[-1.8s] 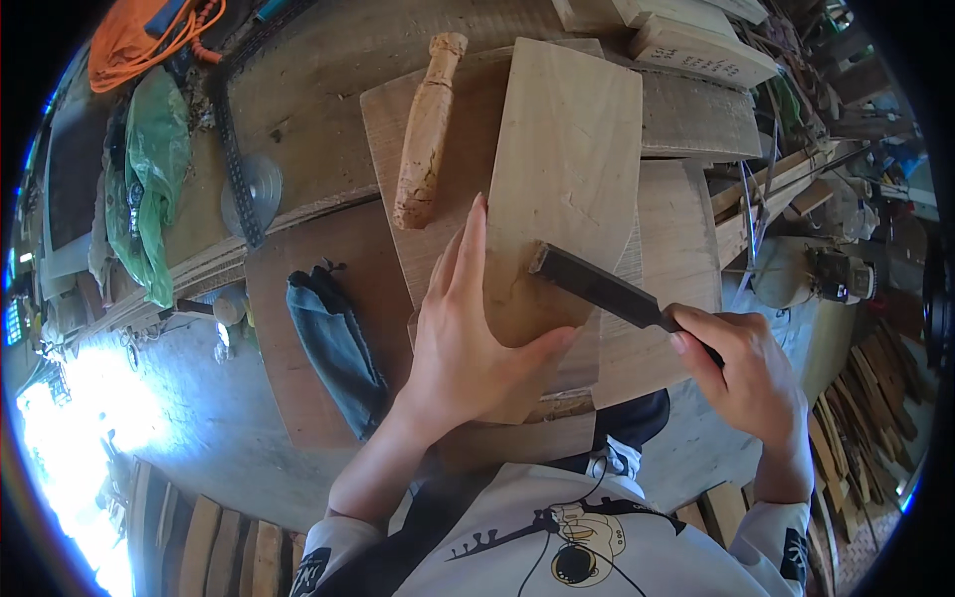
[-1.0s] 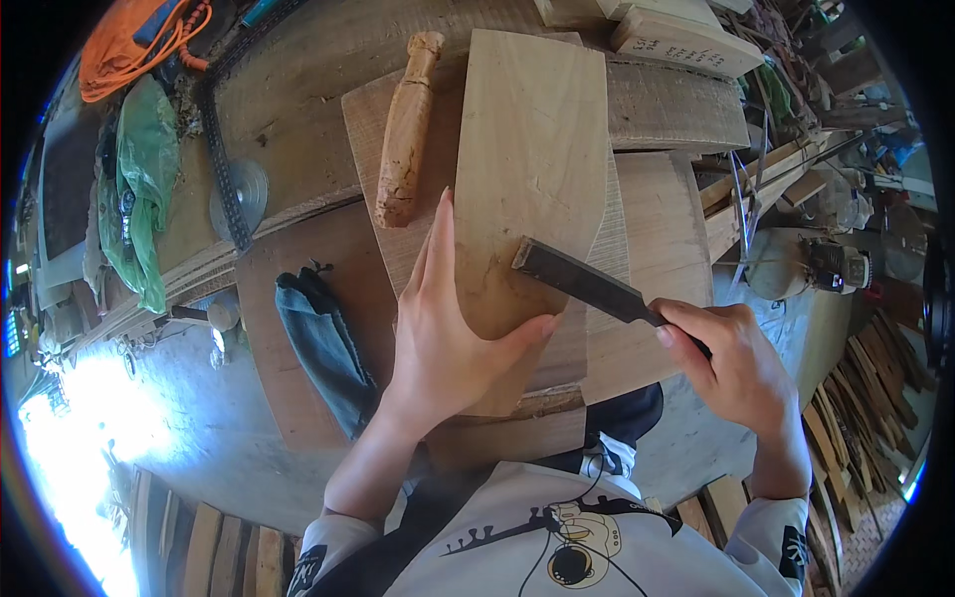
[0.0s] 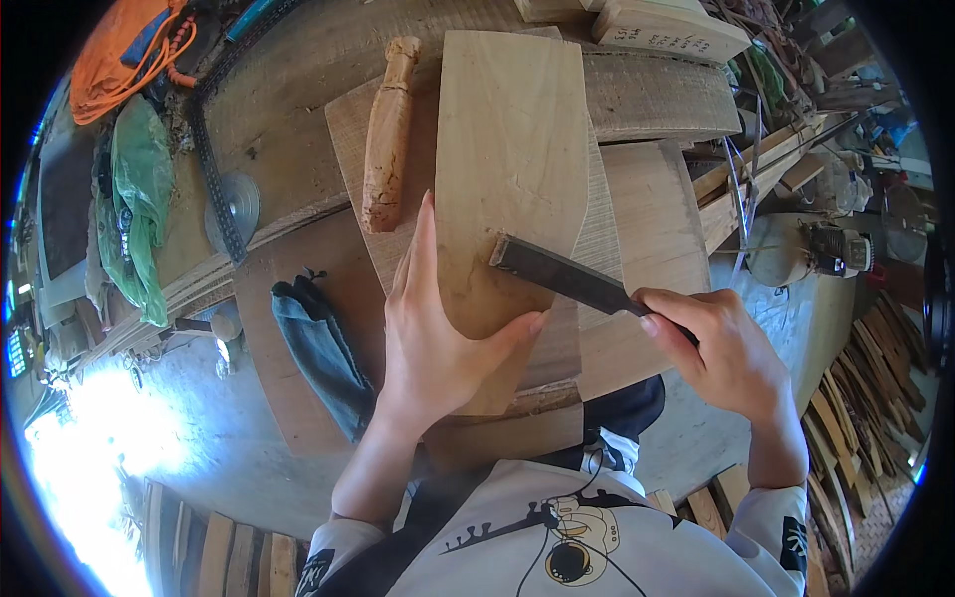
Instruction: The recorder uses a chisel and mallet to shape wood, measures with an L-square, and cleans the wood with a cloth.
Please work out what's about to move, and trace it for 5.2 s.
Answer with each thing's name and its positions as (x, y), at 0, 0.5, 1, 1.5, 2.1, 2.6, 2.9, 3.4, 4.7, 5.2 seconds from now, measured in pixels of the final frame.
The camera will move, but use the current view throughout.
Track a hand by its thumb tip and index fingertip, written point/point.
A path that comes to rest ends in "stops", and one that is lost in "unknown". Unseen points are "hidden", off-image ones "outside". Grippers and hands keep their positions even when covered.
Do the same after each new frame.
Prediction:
blue-handled chisel: (622, 300) (624, 301) (625, 301) (607, 299) (615, 300) (611, 302) (608, 297) (596, 292) (602, 293) (613, 301)
right hand: (651, 325)/(644, 305) (648, 324)/(644, 305) (644, 322)/(640, 305) (638, 322)/(633, 302) (639, 322)/(635, 302) (635, 323)/(631, 305) (630, 319)/(626, 298) (623, 319)/(620, 300) (628, 318)/(628, 305) (636, 322)/(634, 308)

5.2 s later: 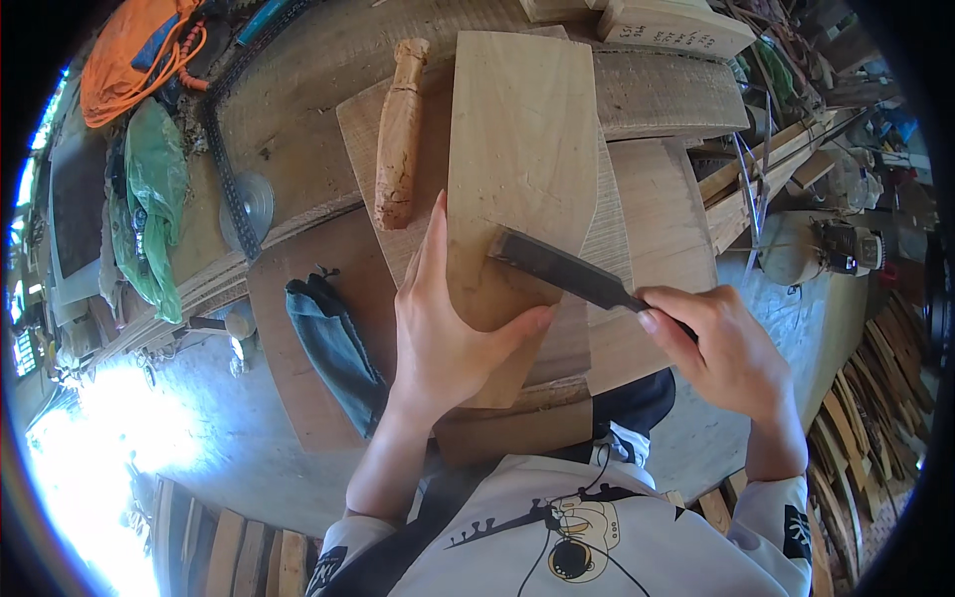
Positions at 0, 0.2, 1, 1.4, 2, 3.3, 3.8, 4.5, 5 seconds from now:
blue-handled chisel: (622, 297) (622, 295) (592, 283) (626, 298) (648, 274) (630, 259) (665, 250) (632, 227) (625, 130)
pale tapered wooden board: (521, 204) (519, 201) (533, 195) (520, 185) (509, 181) (505, 179) (505, 192) (588, 184) (588, 184)
left hand: (541, 311)/(443, 191) (541, 312)/(442, 192) (536, 309)/(449, 194) (542, 312)/(442, 195) (543, 311)/(447, 196) (542, 313)/(445, 192) (520, 239)/(448, 198) (430, 208)/(411, 226) (546, 290)/(474, 187)
right hand: (645, 318)/(644, 304) (644, 319)/(641, 303) (624, 308)/(620, 292) (650, 313)/(658, 307) (656, 288)/(676, 294) (634, 271)/(663, 283) (657, 263)/(666, 299) (628, 252)/(635, 257) (636, 175)/(639, 127)

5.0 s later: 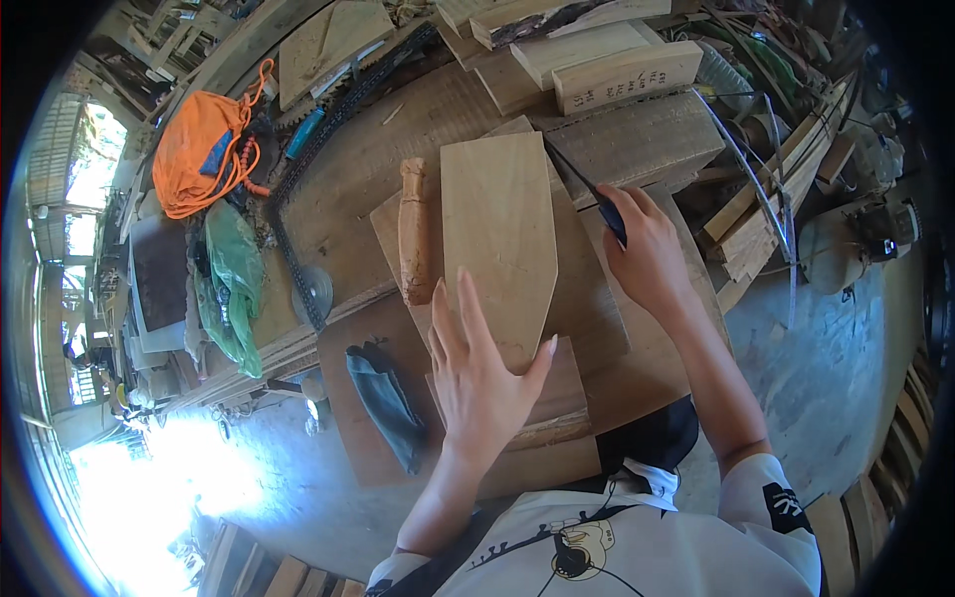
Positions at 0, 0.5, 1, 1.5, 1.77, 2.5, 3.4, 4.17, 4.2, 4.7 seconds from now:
blue-handled chisel: (595, 193) (591, 195) (588, 195) (594, 196) (594, 194) (582, 202) (582, 206) (617, 190) (621, 188) (633, 272)
pale tapered wooden board: (500, 249) (491, 251) (430, 280) (393, 299) (404, 301) (439, 286) (304, 92) (317, 107) stops
dark brown knotted wooden board: (537, 418) (537, 418) (537, 418) (537, 418) (537, 418) (537, 418) (537, 418) (537, 418) (537, 418) (515, 418)
left hand: (540, 344)/(460, 272) (517, 354)/(443, 281) (417, 358)/(434, 294) (369, 360)/(421, 314) (375, 388)/(433, 329) (405, 390)/(448, 324) (338, 124)/(289, 100) (406, 275)/(360, 245) (420, 303)/(375, 272) (509, 448)/(446, 400)
right hand: (614, 230)/(607, 186) (611, 229)/(610, 204) (605, 236)/(604, 212) (608, 234)/(609, 199) (606, 232)/(607, 200) (592, 239)/(595, 217) (590, 241)/(591, 227) (616, 229)/(624, 199) (618, 227)/(627, 197) (621, 293)/(613, 291)

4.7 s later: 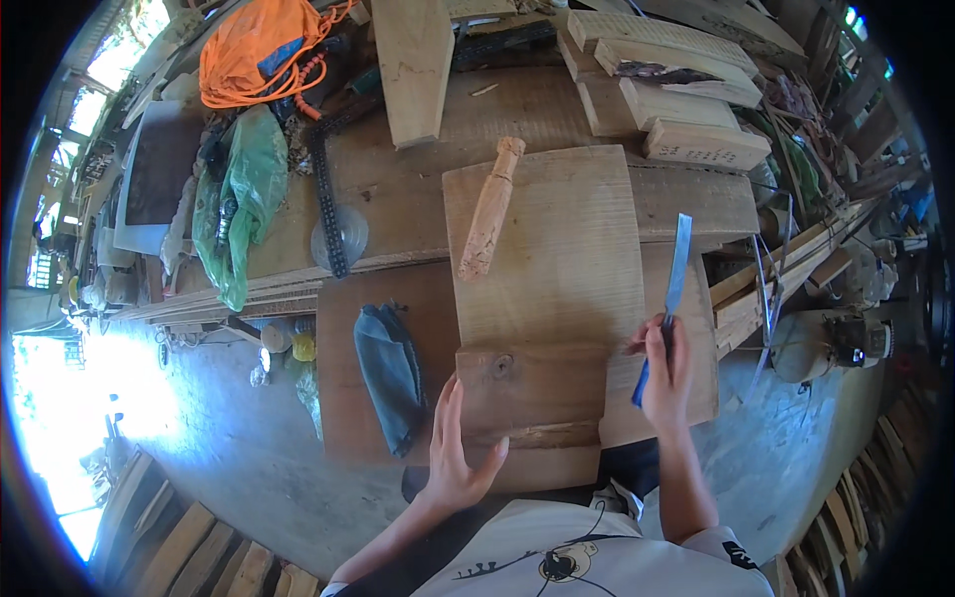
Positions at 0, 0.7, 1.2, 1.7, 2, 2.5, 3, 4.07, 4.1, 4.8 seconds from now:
blue-handled chisel: (668, 312) (665, 288) (637, 216) (645, 216) (642, 219) (640, 223) (637, 221) (635, 221) (634, 221) (625, 217)
pale tapered wooden board: (415, 49) (415, 49) (415, 49) (415, 49) (415, 49) (415, 49) (416, 34) (410, 9) stops
dark brown knotted wooden board: (530, 419) (558, 339) (548, 282) (544, 284) (540, 284) (541, 284) (547, 283) (539, 286) stops
wooden club mallet: (491, 207) (493, 203) (475, 182) stops
black metal L-square: (318, 131) (318, 131) (318, 131) (316, 133) (315, 133) (322, 142) (322, 142) (348, 126) (348, 125) (323, 128)
left hand: (508, 449)/(461, 387) (546, 423)/(512, 339) (545, 371)/(486, 275) (345, 227)/(315, 213) (309, 201)/(306, 204) (388, 195)/(332, 170) (430, 109)/(378, 64) (359, 139)/(347, 115) (359, 139)/(348, 114) (331, 138)/(325, 103)
right hand: (654, 327)/(644, 323) (652, 293)/(639, 288) (625, 214)/(616, 215) (631, 215)/(617, 212) (631, 216)/(615, 212) (627, 217)/(615, 211) (624, 222)/(613, 221) (625, 221)/(610, 215) (622, 220)/(609, 215) (615, 214)/(606, 217)

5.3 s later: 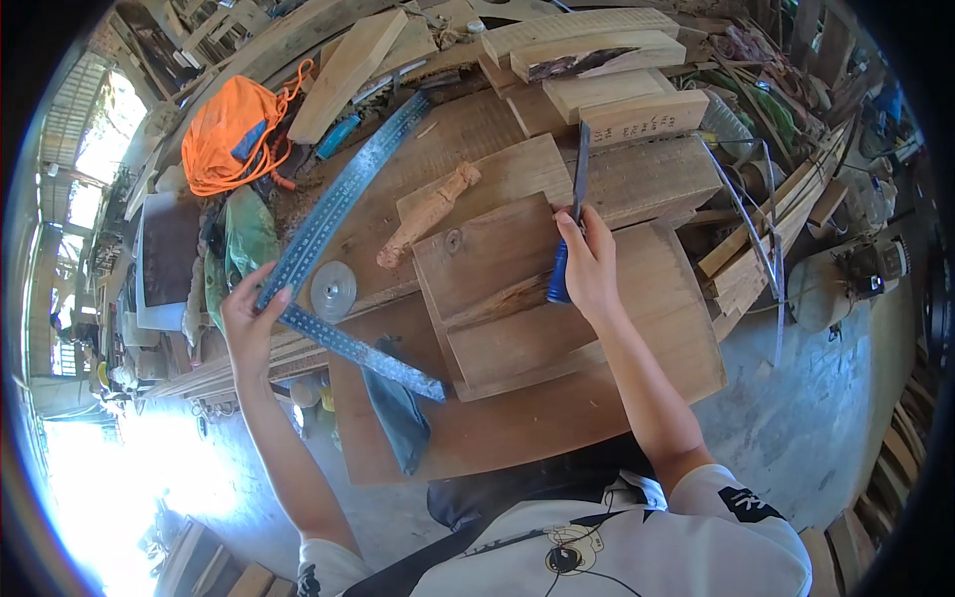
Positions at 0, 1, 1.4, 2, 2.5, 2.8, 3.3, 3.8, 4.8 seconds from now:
blue-handled chisel: (575, 213) (610, 220) (708, 291) (664, 304) (581, 356) (524, 373) (550, 353) (542, 357) (510, 362)
black metal L-square: (273, 301) (288, 368) (402, 293) (426, 277) stops
left hand: (286, 288)/(273, 263) (261, 367)/(275, 355) (381, 277)/(404, 286) (411, 260)/(420, 282) (410, 258)/(424, 277) (415, 259)/(428, 275) (411, 259)/(425, 274) (412, 259)/(427, 279) (414, 260)/(429, 283)
right hand: (561, 213)/(554, 215) (604, 217)/(591, 216) (698, 306)/(695, 285) (654, 335)/(664, 294) (591, 391)/(586, 348) (549, 421)/(515, 399) (543, 387)/(555, 337) (530, 381)/(531, 324) (501, 381)/(493, 365)

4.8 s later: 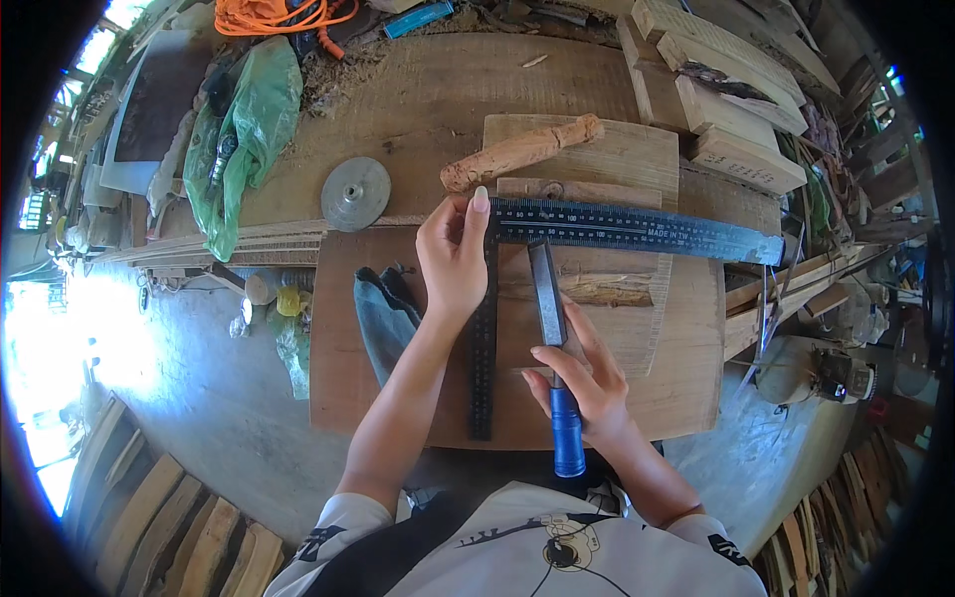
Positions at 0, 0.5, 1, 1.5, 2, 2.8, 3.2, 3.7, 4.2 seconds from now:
blue-handled chisel: (555, 351) (551, 354) (547, 355) (545, 354) (549, 358) (584, 373) (619, 362) (614, 354) (583, 356)
right hand: (535, 366)/(539, 350) (539, 371)/(541, 355) (530, 374)/(551, 374) (493, 395)/(542, 373) (521, 370)/(543, 376) (564, 373)/(577, 388) (606, 353)/(613, 374) (605, 352)/(604, 362) (555, 351)/(576, 376)

